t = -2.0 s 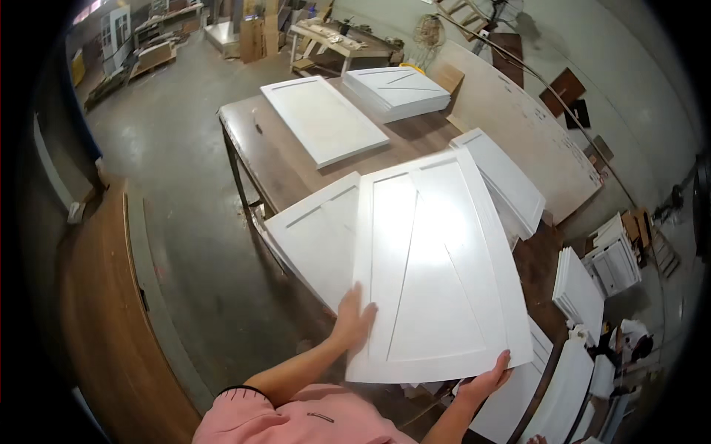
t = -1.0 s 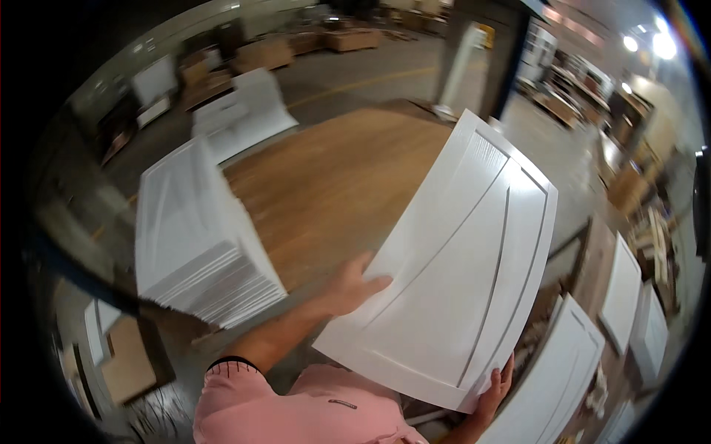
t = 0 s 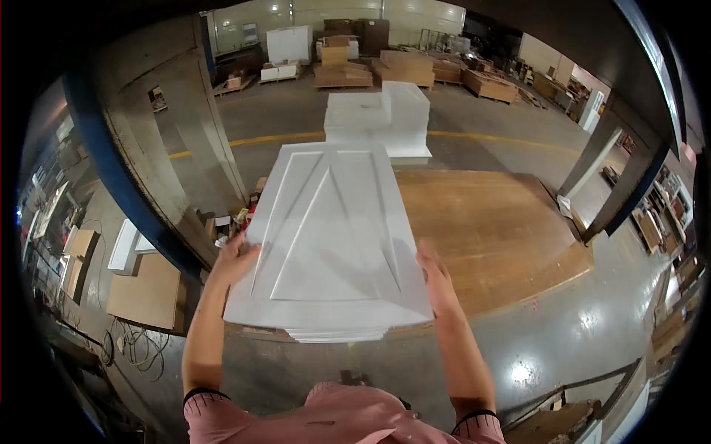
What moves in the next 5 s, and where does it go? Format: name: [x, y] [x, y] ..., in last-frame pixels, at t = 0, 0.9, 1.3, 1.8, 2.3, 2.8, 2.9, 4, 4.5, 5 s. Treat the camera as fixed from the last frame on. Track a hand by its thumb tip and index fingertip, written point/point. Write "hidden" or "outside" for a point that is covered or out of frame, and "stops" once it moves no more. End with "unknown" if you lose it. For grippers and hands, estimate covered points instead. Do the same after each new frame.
white cabinet door with V pattern: [330, 233] [378, 233] [378, 233] hidden hidden hidden hidden hidden hidden hidden
left hand: [258, 246]/[246, 233] [378, 318]/[378, 304] [537, 433]/[529, 437] outside/[585, 443] [587, 435]/[594, 430] unknown
right hand: [420, 259]/[418, 247] [477, 372]/[473, 364] outside unknown

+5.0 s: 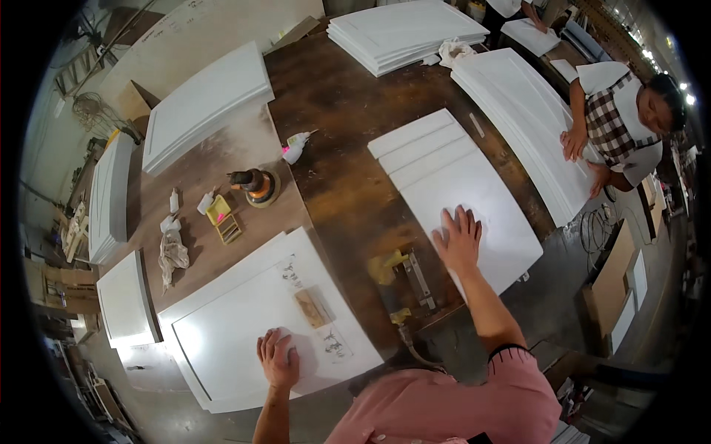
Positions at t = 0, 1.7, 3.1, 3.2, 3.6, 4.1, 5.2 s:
thin white strip: [433, 162] [341, 316] [297, 319] [298, 315] [297, 318] stops
yellow and black nail gun: [400, 283] [400, 283] [400, 283] [400, 283] [400, 283] [399, 284] [291, 277]
left hand: [292, 353]/[289, 340] [343, 339]/[333, 325] [305, 314]/[285, 306] [306, 312]/[285, 303] [311, 323]/[297, 308] [299, 305]/[281, 276] [305, 311]/[271, 278]
right hand: [437, 233]/[447, 211] [334, 302]/[320, 291] [311, 305]/[306, 289] [313, 303]/[308, 287] [314, 308]/[309, 290] [379, 294]/[389, 269] [267, 283]/[280, 278]

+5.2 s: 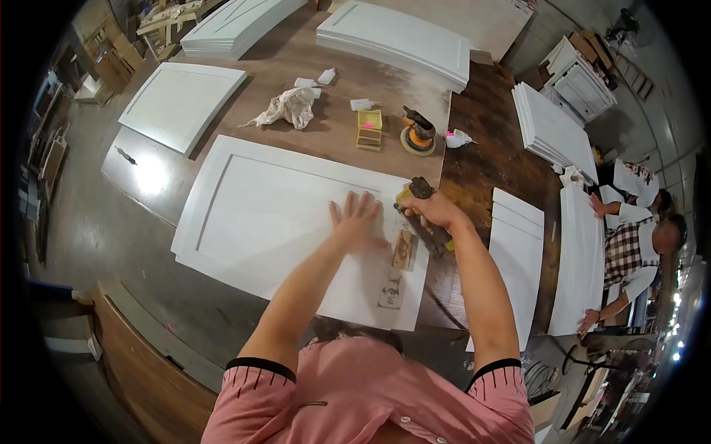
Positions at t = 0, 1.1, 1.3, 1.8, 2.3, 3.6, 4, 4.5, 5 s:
white cabinet door with V pattern: [300, 228] [300, 228] [300, 228] [300, 228] [300, 228] [303, 231] [287, 238] [306, 201] [282, 263]
thin white strip: [379, 244] [379, 244] [379, 244] [379, 244] [379, 244] [375, 251] [364, 272] hidden hidden
yellow and black nail gun: [423, 213] [435, 287] [420, 304] [404, 302] [458, 285] stops
left hand: [382, 247]/[377, 201] [369, 287]/[365, 249] [365, 304]/[366, 263] [364, 304]/[367, 264] [364, 295]/[366, 263] [332, 317]/[346, 298] [299, 319]/[319, 299] [298, 284]/[269, 273] [261, 345]/[259, 337]
right hand: [405, 202]/[407, 207] [424, 293]/[424, 259] [408, 316]/[407, 283] [384, 316]/[386, 284] [442, 278]/[455, 256] [440, 285]/[444, 269] [434, 300]/[436, 277] [452, 287]/[454, 257] [429, 283]/[415, 275]

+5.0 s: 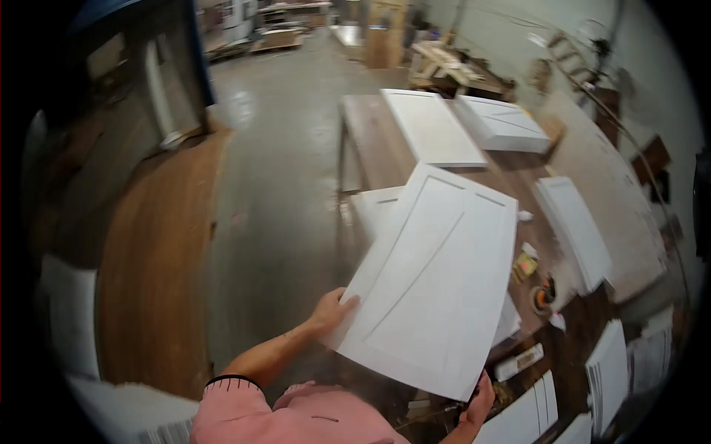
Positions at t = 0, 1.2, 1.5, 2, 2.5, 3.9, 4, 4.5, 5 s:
white cabinet door with V pattern: [375, 211] [375, 211] [375, 211] [375, 211] [375, 211] [437, 270] [431, 265] [444, 258] [426, 288]
right hand: [489, 373]/[480, 366] [127, 421]/[117, 411] unknown

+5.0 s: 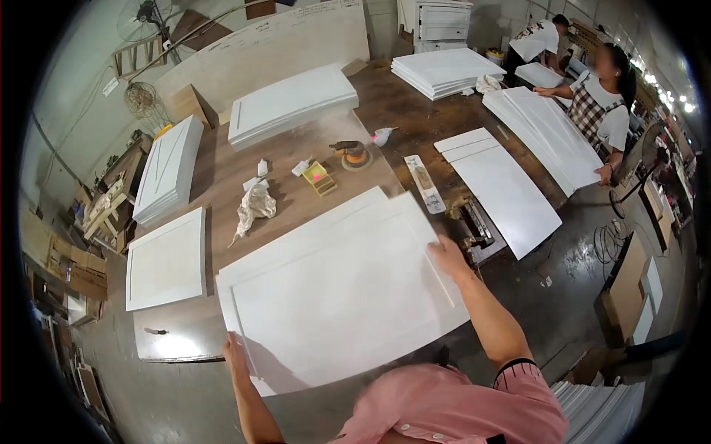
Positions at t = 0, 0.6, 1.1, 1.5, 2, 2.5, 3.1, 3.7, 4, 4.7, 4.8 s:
white spacer jig with wooden handle: [425, 183] [422, 183] [404, 258] [407, 240] stops
thin white strip: [469, 150] [469, 150] [469, 150] [469, 150] [469, 150] [473, 159] [502, 197] [401, 251] [388, 260] [389, 250] [388, 251]
left hand: [227, 329]/[238, 338] [351, 297]/[339, 282] [370, 280]/[360, 262] [371, 282]/[362, 264] [361, 284]/[354, 269] [360, 285]/[354, 268] [362, 283]/[356, 266] [407, 258]/[389, 250] [404, 259]/[380, 255] [398, 249]/[374, 248] [397, 248]/[373, 247]
right hand: [431, 243]/[433, 238] [420, 188]/[425, 176] [406, 271]/[400, 251] [406, 246]/[403, 229] [481, 200]/[490, 182] [467, 173]/[466, 160] [491, 190]/[495, 181] [399, 237]/[393, 221] [403, 246]/[397, 229] stops

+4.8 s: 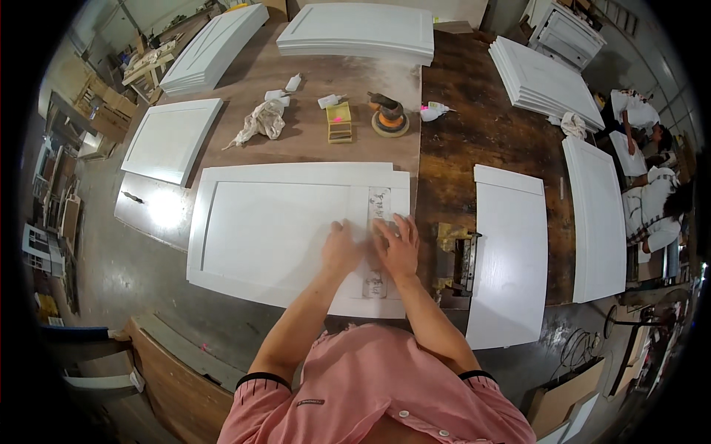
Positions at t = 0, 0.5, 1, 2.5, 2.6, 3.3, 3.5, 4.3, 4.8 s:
left hand: [368, 240]/[347, 224] [360, 255]/[356, 232] [364, 257]/[361, 233] unknown
right hand: [377, 237]/[378, 222] [378, 238]/[378, 221] [380, 238]/[387, 216] [394, 227]/[413, 215] [394, 226]/[414, 215] [395, 225]/[413, 215] [395, 224]/[413, 215] [367, 295]/[369, 273] [372, 311]/[369, 301]

